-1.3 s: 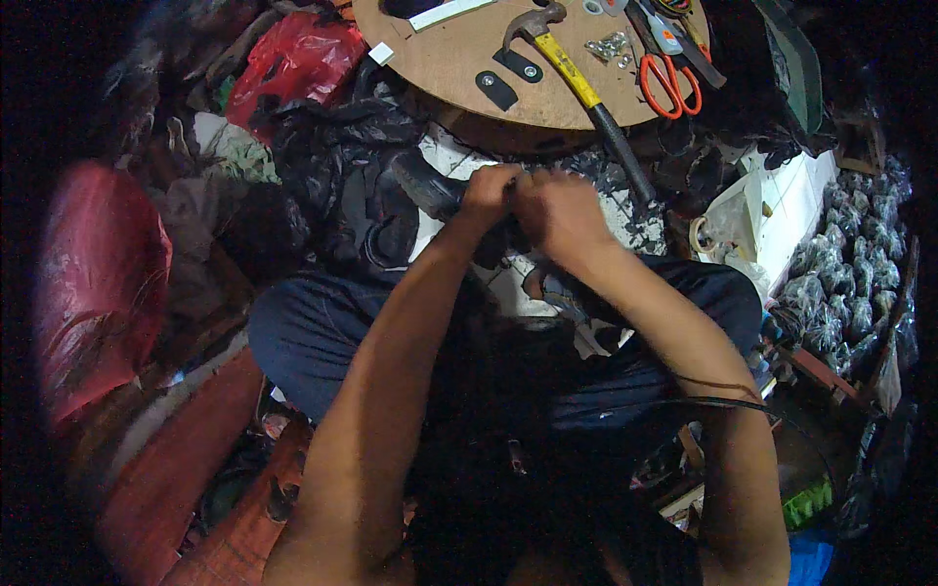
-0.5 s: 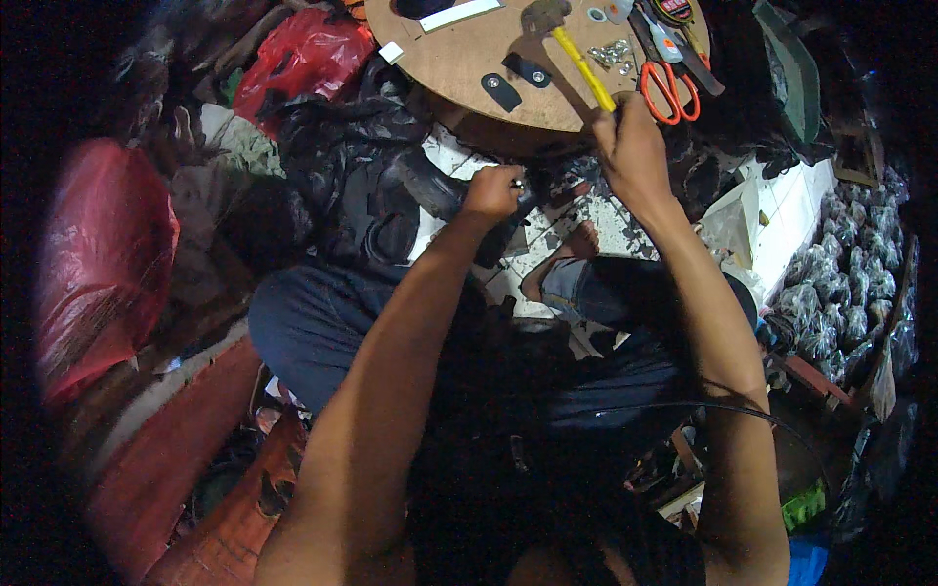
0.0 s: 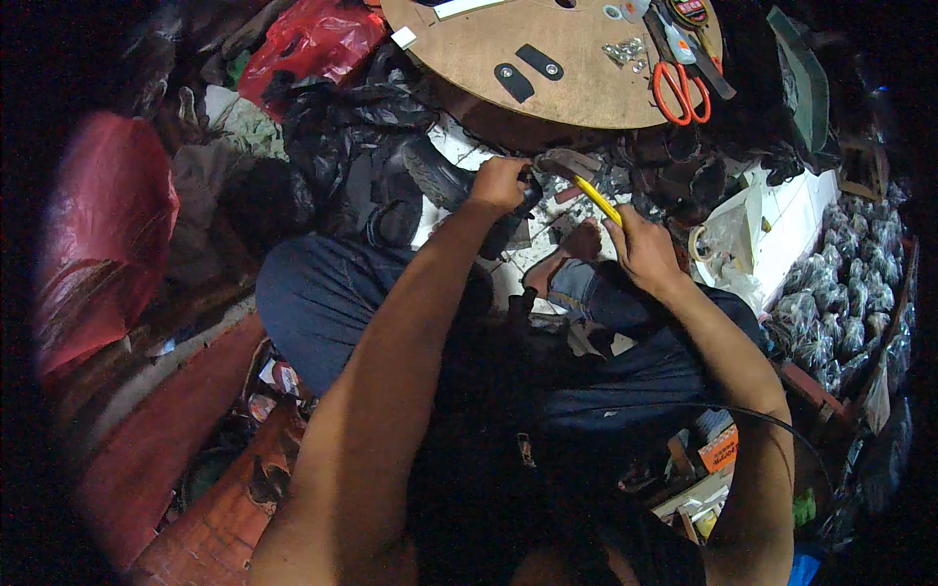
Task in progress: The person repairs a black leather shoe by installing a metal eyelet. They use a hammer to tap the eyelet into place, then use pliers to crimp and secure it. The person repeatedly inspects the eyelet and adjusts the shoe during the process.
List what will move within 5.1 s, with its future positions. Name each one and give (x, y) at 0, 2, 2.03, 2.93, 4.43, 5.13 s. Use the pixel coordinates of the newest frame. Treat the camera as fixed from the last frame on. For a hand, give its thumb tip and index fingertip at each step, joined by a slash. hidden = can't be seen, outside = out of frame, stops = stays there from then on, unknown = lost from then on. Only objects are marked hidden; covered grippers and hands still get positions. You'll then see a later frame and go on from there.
claw hammer with yellow and black handle: (611, 211) (604, 216) (610, 214) (598, 83) stops
slim metal punch: (523, 177) (523, 176) (523, 176) (520, 167) (595, 51) (595, 51)
left hand: (519, 185)/(525, 169) (523, 187)/(527, 175) (522, 187)/(527, 175) (529, 182)/(530, 171) (525, 181)/(528, 172) (445, 149)/(391, 149)
right hand: (607, 224)/(620, 218) (596, 222)/(606, 213) (601, 216)/(611, 205) (544, 140)/(552, 113) (568, 133)/(581, 120) (532, 187)/(540, 184)

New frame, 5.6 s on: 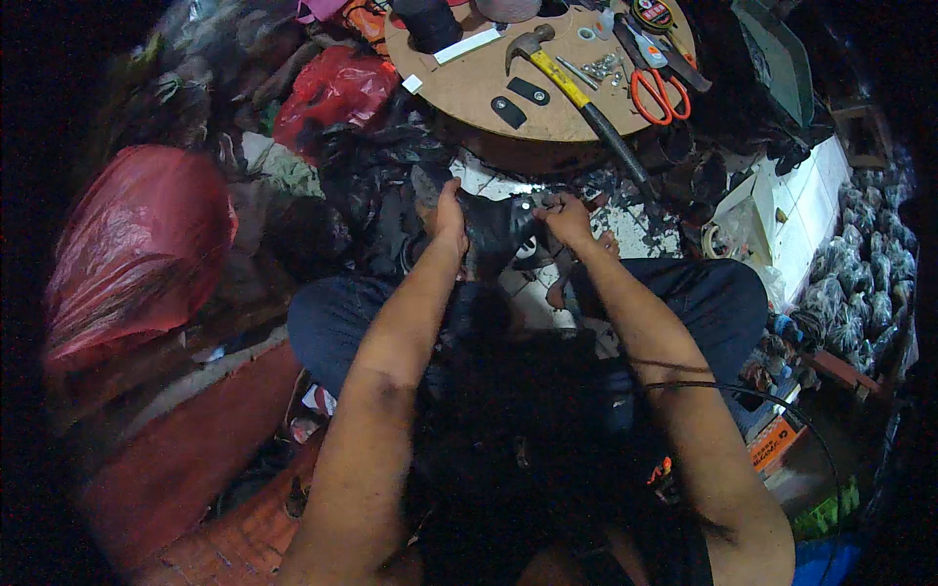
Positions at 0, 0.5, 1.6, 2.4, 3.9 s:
black leather boot: (485, 226) (456, 273) (481, 408) (490, 401) (483, 416)
left hand: (456, 184)/(422, 201) (412, 205)/(430, 203) (399, 308)/(427, 303) (421, 278)/(451, 272) (400, 302)/(433, 288)
right hand: (535, 213)/(547, 207) (544, 279)/(531, 272) (632, 396)/(608, 384) (632, 412)/(599, 404) (630, 417)/(598, 416)

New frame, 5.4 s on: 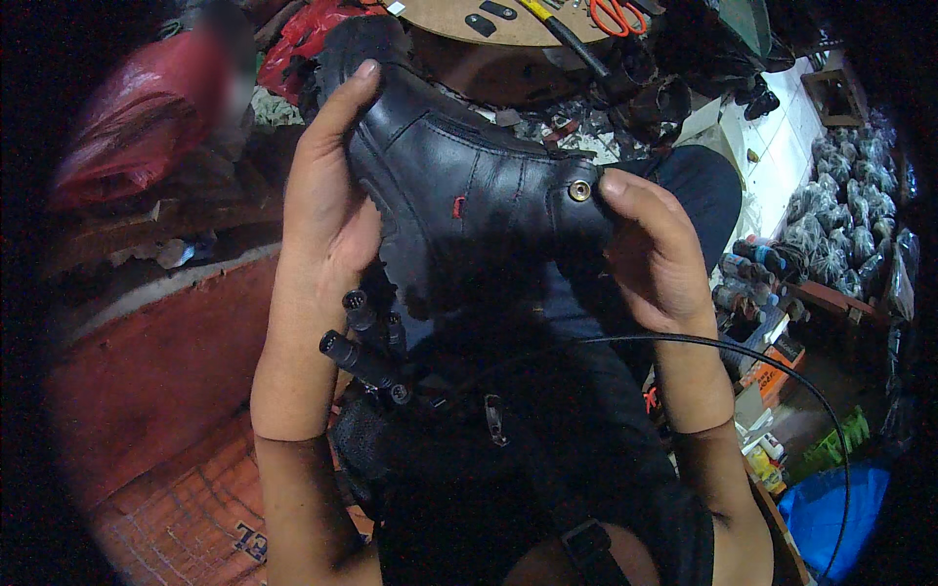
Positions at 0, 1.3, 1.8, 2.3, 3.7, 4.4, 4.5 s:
black leather boot: (447, 188) (465, 161) (465, 142) (461, 139) (453, 123) (478, 132) (478, 131)
left hand: (376, 71)/(402, 76) (441, 97)/(413, 111) (450, 91)/(415, 103) (448, 90)/(413, 101) (443, 74)/(417, 78) (485, 94)/(470, 80) (499, 107)/(493, 93)
right hand: (609, 183)/(578, 184) (521, 142)/(524, 153) (503, 140)/(511, 141) (501, 142)/(507, 143) (500, 122)/(529, 117) (519, 129)/(531, 130) (520, 129)/(531, 130)

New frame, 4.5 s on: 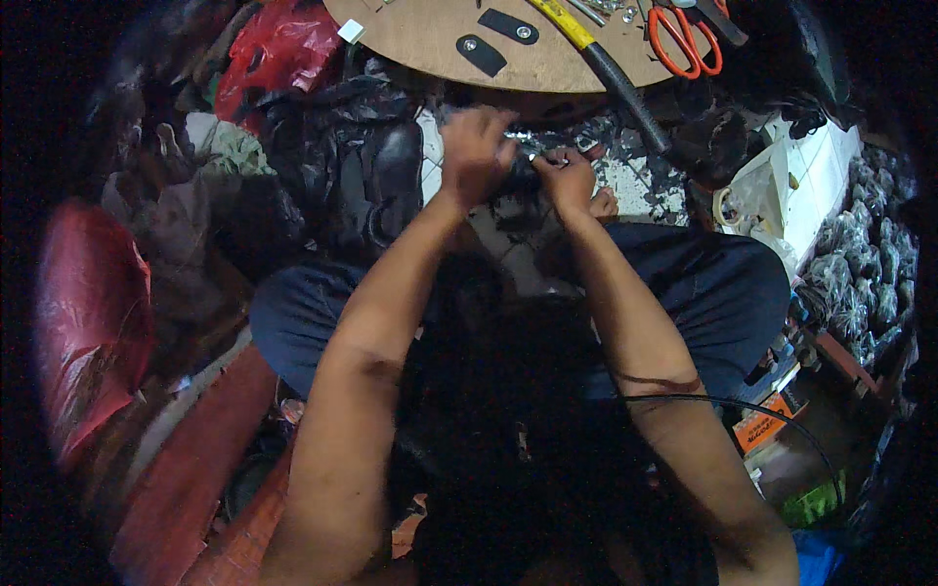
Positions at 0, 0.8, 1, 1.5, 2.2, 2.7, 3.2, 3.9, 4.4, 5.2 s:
black leather boot: (484, 161) (472, 158) (472, 158) (475, 153) (473, 153) stops
slim metal punch: (586, 12) (586, 12) (586, 12) (586, 12) outside (668, 16) (684, 94) (683, 120) (681, 133) (689, 160)
left hand: (510, 142)/(502, 122) (530, 158)/(526, 155) (529, 160)/(525, 157) (528, 162)/(526, 159) (526, 163)/(523, 159) (525, 157)/(526, 156) (523, 161)/(524, 159) (523, 159)/(524, 156) stops
right hand: (535, 160)/(549, 158) (538, 161)/(547, 158) (542, 162)/(551, 159) (604, 77)/(607, 68) outside (664, 20)/(664, 1) (721, 94)/(661, 55) (708, 117)/(659, 89) (694, 134)/(663, 112) (709, 168)/(666, 149)

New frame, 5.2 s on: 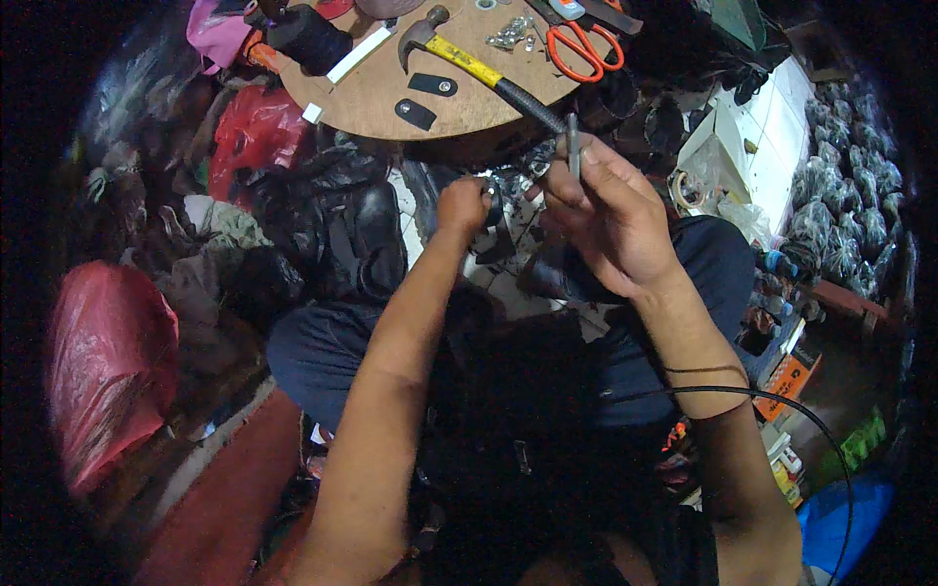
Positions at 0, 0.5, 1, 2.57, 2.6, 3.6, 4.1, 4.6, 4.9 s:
slim metal punch: (573, 149) (572, 165) (513, 195) (491, 186) (491, 188) (482, 192) (480, 193) (487, 190) (490, 188)
right hand: (592, 150)/(556, 148) (588, 157)/(556, 168) (535, 188)/(531, 195) (502, 192)/(497, 187) (501, 193)/(496, 188) (511, 217)/(514, 208) (658, 199)/(667, 184) (527, 105)/(533, 87) (522, 93)/(537, 78)

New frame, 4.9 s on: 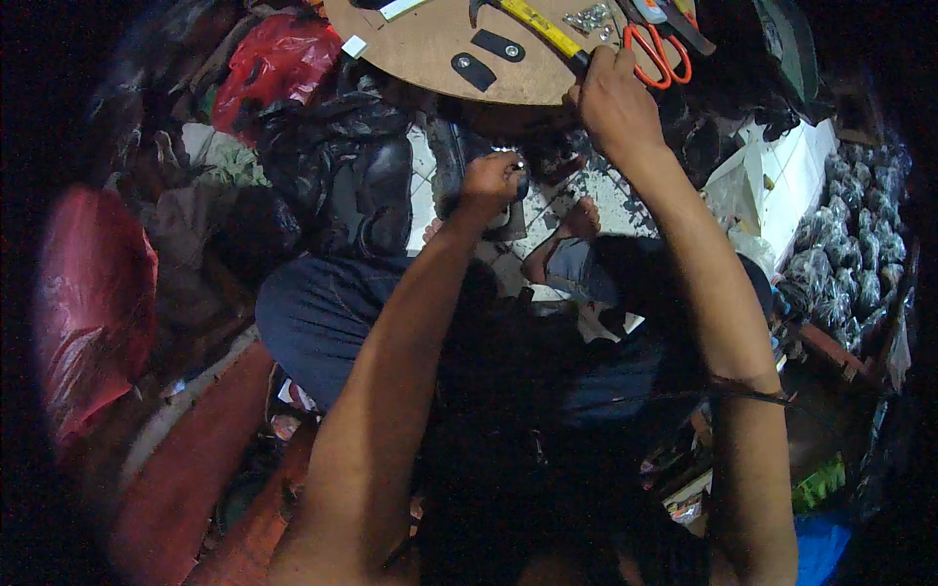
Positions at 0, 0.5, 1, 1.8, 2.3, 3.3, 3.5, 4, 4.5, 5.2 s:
claw hammer with yellow and black handle: (577, 56) (641, 174) (607, 202) (604, 204) (640, 180) (569, 68) stops
black leather boot: (457, 166) (457, 166) (456, 167) (458, 165) (459, 167) (451, 167) (453, 169) (462, 169) (447, 168) (353, 259)
slim metal punch: (516, 166) (518, 165) (514, 169) (517, 169) (521, 165) (491, 144) (505, 149) (552, 162) (545, 167) (508, 264)
left hand: (520, 173)/(517, 160) (522, 174)/(520, 162) (515, 177)/(515, 164) (516, 175)/(515, 162) (518, 177)/(519, 166) (501, 153)/(499, 146) (503, 164)/(506, 154) (490, 172)/(490, 150) (449, 174)/(414, 156) (353, 326)/(279, 238)
right hand: (585, 79)/(603, 68) (635, 188)/(638, 172) (607, 214)/(615, 204) (609, 218)/(618, 208) (621, 183)/(628, 164) (527, 151)/(539, 131) (501, 159)/(517, 136) (544, 153)/(552, 168) (545, 165)/(551, 182) (522, 281)/(513, 270)

